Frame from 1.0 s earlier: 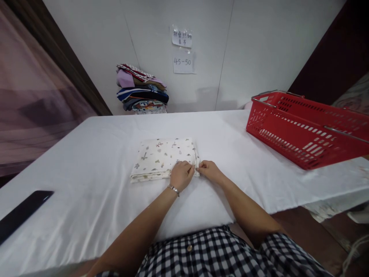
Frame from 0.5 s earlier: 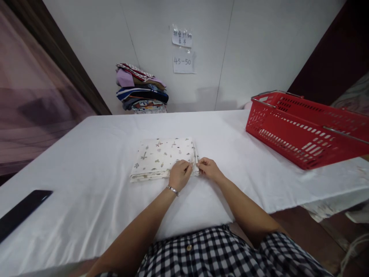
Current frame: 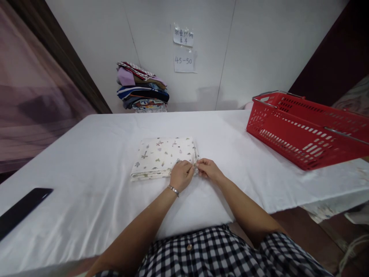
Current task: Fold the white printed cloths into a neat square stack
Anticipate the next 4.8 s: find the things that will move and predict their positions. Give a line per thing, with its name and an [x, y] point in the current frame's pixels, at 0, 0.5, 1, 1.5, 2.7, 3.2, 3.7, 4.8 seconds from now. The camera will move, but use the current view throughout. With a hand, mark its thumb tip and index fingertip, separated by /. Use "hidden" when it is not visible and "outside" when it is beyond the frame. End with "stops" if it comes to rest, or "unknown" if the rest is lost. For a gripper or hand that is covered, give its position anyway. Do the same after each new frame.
left hand: [194, 166]/[193, 172] [191, 165]/[190, 170] [194, 169]/[193, 165] [192, 165]/[191, 165] [196, 171]/[193, 165] [190, 167]/[189, 162] [192, 170]/[195, 168] [194, 174]/[196, 171]

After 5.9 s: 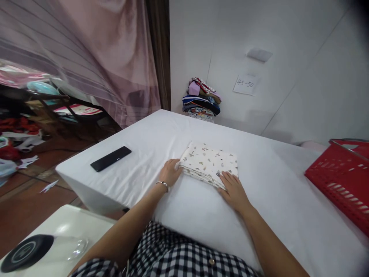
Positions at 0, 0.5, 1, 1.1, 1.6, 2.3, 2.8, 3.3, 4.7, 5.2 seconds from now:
left hand: [181, 167]/[181, 161] [177, 166]/[177, 166] [197, 159]/[198, 152] [204, 164]/[202, 155] [202, 166]/[198, 157] [208, 157]/[203, 149] [205, 154]/[200, 146] [205, 153]/[200, 146] [199, 161]/[196, 153] unknown
right hand: [220, 188]/[218, 176] [219, 189]/[216, 176] [219, 188]/[215, 178] [219, 189]/[215, 178] [214, 169]/[214, 160] [215, 161]/[220, 155] [214, 158]/[219, 153] [213, 155]/[216, 150] [212, 177]/[214, 168] [231, 171]/[230, 166]

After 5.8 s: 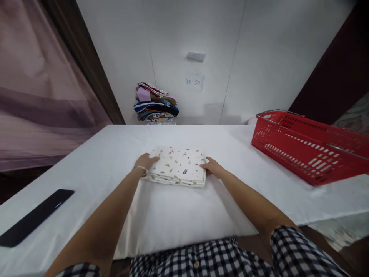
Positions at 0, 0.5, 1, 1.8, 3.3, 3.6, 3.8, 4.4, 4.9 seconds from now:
folded white printed cloth: [178, 165] [169, 165] [165, 164] [166, 163] [169, 167] [169, 168] [168, 168] [189, 157] [190, 156]
left hand: [158, 157]/[151, 157] [152, 157]/[148, 153] [185, 182]/[182, 171] [184, 184]/[182, 174] [136, 163]/[131, 165] [136, 165]/[132, 169] [136, 165]/[133, 169] [168, 163]/[161, 161] [176, 165]/[177, 162]
right hand: [200, 165]/[207, 157] [200, 162]/[199, 157] [197, 156]/[194, 148] [198, 155]/[192, 152] [193, 158]/[197, 151] [188, 154]/[193, 149] [189, 154]/[191, 148] [205, 145]/[204, 141] [193, 164]/[192, 166]

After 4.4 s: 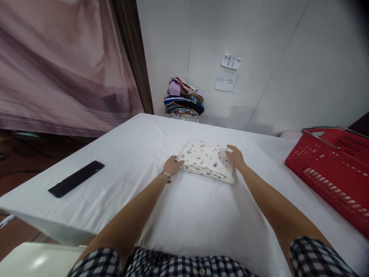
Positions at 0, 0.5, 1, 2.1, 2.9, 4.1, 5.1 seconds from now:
left hand: [184, 161]/[178, 158] [191, 165]/[193, 163] [193, 164]/[195, 165] [199, 165]/[200, 166] [197, 165]/[197, 168] [200, 166]/[198, 169] [188, 165]/[191, 161]
right hand: [227, 152]/[226, 147] [210, 170]/[208, 171] [212, 167]/[209, 171] [209, 170]/[207, 169] stops

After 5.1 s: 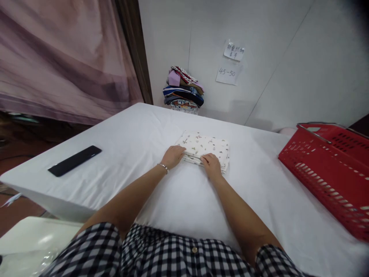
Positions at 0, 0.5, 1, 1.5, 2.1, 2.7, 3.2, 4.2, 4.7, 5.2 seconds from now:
left hand: [183, 154]/[186, 151] [181, 151]/[184, 152] [190, 157]/[192, 157] [193, 157]/[193, 159] [193, 156]/[194, 158] [182, 154]/[183, 153] [182, 151]/[183, 152] [190, 157]/[191, 158] [191, 156]/[191, 157] [187, 155]/[189, 155]

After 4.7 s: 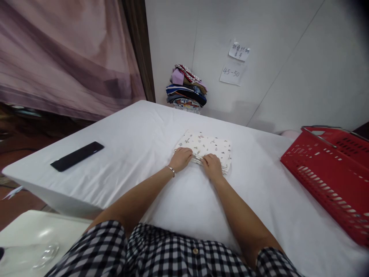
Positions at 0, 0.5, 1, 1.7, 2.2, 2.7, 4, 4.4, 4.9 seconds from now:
left hand: [193, 156]/[193, 157] [189, 154]/[191, 154] [185, 154]/[190, 150] [189, 154]/[190, 154] [189, 155]/[189, 156] [190, 158]/[190, 157] [192, 157]/[192, 160] [188, 154]/[190, 152] [195, 160]/[193, 162]

